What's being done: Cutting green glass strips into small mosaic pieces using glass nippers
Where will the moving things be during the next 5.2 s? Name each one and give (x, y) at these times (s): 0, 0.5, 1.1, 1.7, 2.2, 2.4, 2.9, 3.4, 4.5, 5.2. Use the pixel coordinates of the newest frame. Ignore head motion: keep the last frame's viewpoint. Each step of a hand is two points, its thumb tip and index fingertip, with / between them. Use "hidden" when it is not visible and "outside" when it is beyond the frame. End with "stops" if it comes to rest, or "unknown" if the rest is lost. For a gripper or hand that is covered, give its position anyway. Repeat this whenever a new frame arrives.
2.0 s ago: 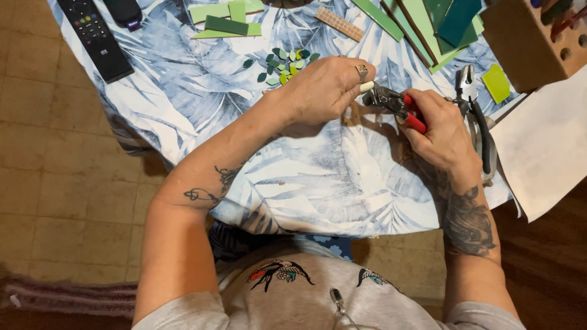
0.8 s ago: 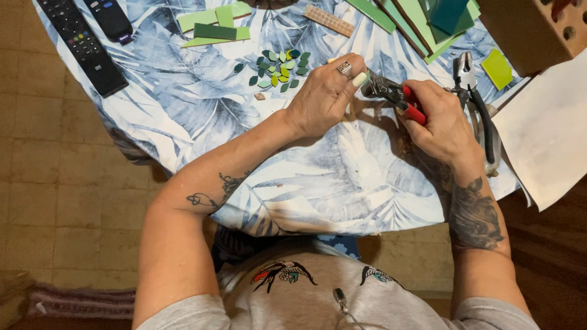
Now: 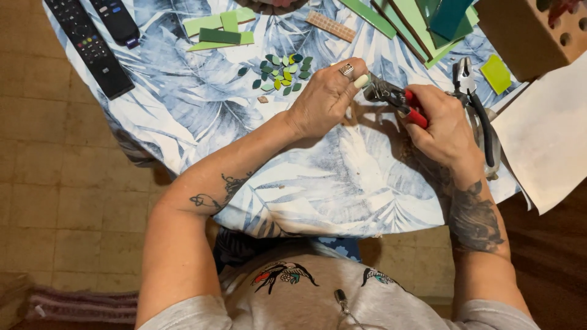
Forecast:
red-handled glass nippers: (393, 96) (392, 101) (393, 102) (390, 105) (388, 106) (388, 106) (389, 106) (389, 106) (416, 84) (472, 133)
small green glass piece: (371, 79) (370, 88) (373, 90) (374, 94) (372, 96) (372, 96) (371, 96) (370, 97) (371, 61) hidden
left hand: (363, 77)/(354, 90) (351, 93)/(350, 92) (355, 91)/(351, 96) (359, 95)/(355, 97) (364, 94)/(354, 98) (366, 94)/(352, 99) (357, 97)/(354, 100) (354, 100)/(352, 102) (367, 76)/(365, 74) (259, 62)/(243, 68)
right hand: (411, 122)/(405, 93) (409, 124)/(407, 89) (416, 125)/(412, 101) (412, 130)/(407, 93) (410, 128)/(405, 93) (410, 129)/(406, 94) (412, 132)/(406, 98) (414, 131)/(405, 99) (420, 107)/(421, 82) (452, 152)/(440, 136)

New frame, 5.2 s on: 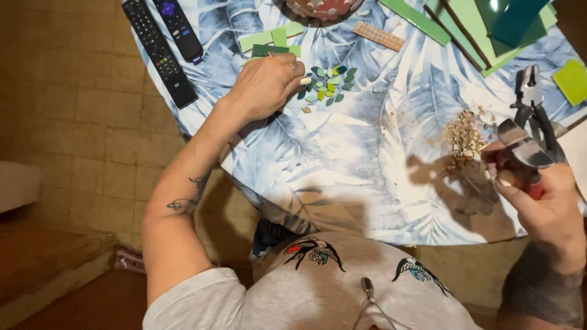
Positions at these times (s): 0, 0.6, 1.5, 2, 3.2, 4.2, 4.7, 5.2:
red-handled glass nippers: (523, 158) (537, 206) (568, 229) (567, 227) (524, 170) (468, 164) (447, 129) (438, 135)
mint green strip with tan backing: (378, 37) (378, 37) (378, 37) (378, 37) (378, 37) (406, 102) (404, 137) (400, 142)
left hand: (305, 78)/(290, 82) (395, 147)/(397, 95) (363, 205)/(327, 159) (505, 181)/(523, 140) (324, 100)/(312, 91) (379, 105)/(386, 102) (388, 137)/(396, 122) (379, 133)/(395, 124)
right hand: (496, 176)/(486, 156) (503, 220)/(484, 188) (514, 247)/(490, 211) (513, 242)/(497, 211) (472, 186)/(470, 165) (462, 188)/(460, 174) (480, 158)/(470, 124) (477, 163)/(465, 138)

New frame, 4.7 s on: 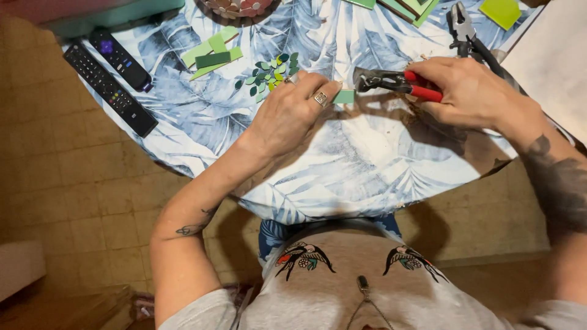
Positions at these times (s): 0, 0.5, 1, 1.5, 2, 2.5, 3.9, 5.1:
red-handled glass nippers: (391, 82) (384, 90) (386, 100) (392, 102) (427, 76) (466, 85) (401, 34) (386, 62)
mint green strip with tan backing: (341, 96) (338, 102) (345, 108) (355, 104) (325, 25) (307, 20) stops
left hand: (332, 103)/(333, 86) (323, 101)/(334, 89) (332, 111)/(340, 100) (342, 104)/(351, 95) (321, 32)/(306, 29) (342, 42)/(345, 36) (347, 52)/(356, 38) (348, 47)/(350, 37)
right hand: (428, 99)/(410, 71) (426, 105)/(409, 85) (426, 116)/(424, 108) (425, 115)/(431, 107) (441, 104)/(446, 98) (452, 117)/(460, 110) (423, 58)/(421, 45) (406, 86)/(401, 48)

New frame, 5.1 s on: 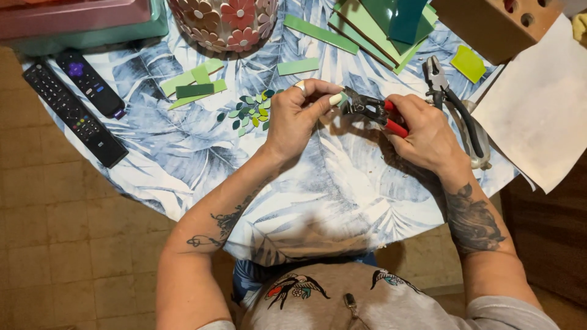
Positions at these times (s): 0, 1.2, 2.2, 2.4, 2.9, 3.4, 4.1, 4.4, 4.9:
red-handled glass nippers: (371, 109) (372, 109) (371, 116) (371, 116) (371, 120) stops
small mint green glass piece: (342, 98) (343, 97) (343, 106) (343, 105) (346, 110) stops
left hand: (338, 97)/(340, 87) (337, 92)/(340, 81) (339, 107)/(337, 111) (338, 103)/(338, 111) (340, 106)/(341, 119) stops
right hand: (390, 132)/(386, 98) (389, 134)/(383, 100) (390, 143)/(382, 108) (390, 143)/(383, 105) (391, 143)/(385, 113) (392, 140)/(390, 123) (386, 140)/(382, 105) (388, 141)/(382, 112) (391, 142)/(384, 121)

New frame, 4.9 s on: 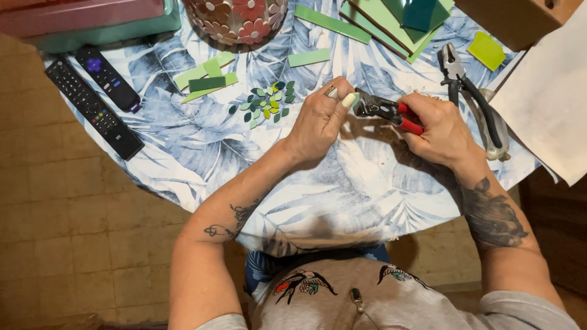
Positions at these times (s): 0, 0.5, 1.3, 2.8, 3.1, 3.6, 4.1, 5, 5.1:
small mint green glass piece: (355, 98) (356, 101) (357, 105) (362, 101) (361, 100) (360, 103) (357, 110) (360, 106) (360, 106)
left hand: (348, 93)/(352, 109) (351, 99)/(351, 110) (351, 103)/(350, 113) (356, 104)/(352, 108) (352, 100)/(350, 111) (351, 98)/(350, 115) (349, 108)/(347, 118) stops
right hand: (405, 132)/(398, 110) (404, 130)/(393, 100) (403, 134)/(393, 101) (404, 134)/(396, 101) (404, 132)/(396, 96) (408, 130)/(402, 107) (406, 137)/(392, 102) stops

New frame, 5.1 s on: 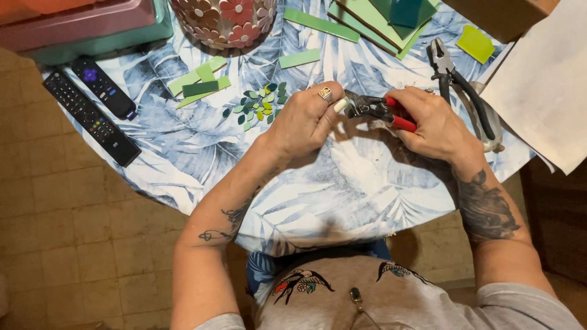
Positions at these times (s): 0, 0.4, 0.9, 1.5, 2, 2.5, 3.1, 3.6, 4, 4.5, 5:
left hand: (340, 104)/(342, 109) (340, 102)/(341, 110) (340, 102)/(341, 110) (339, 101)/(343, 111) (339, 99)/(341, 112) (337, 96)/(340, 113) (335, 93)/(338, 107) (333, 92)/(338, 107) (335, 100)/(335, 111) stops
right hand: (398, 129)/(385, 98) (396, 128)/(385, 97) (398, 128)/(387, 97) (402, 132)/(391, 102) (401, 131)/(391, 103) (399, 122)/(397, 106) (396, 125)/(384, 91) (394, 125)/(382, 93) (394, 125)/(381, 96) (390, 128)/(380, 95) (397, 130)/(386, 108)

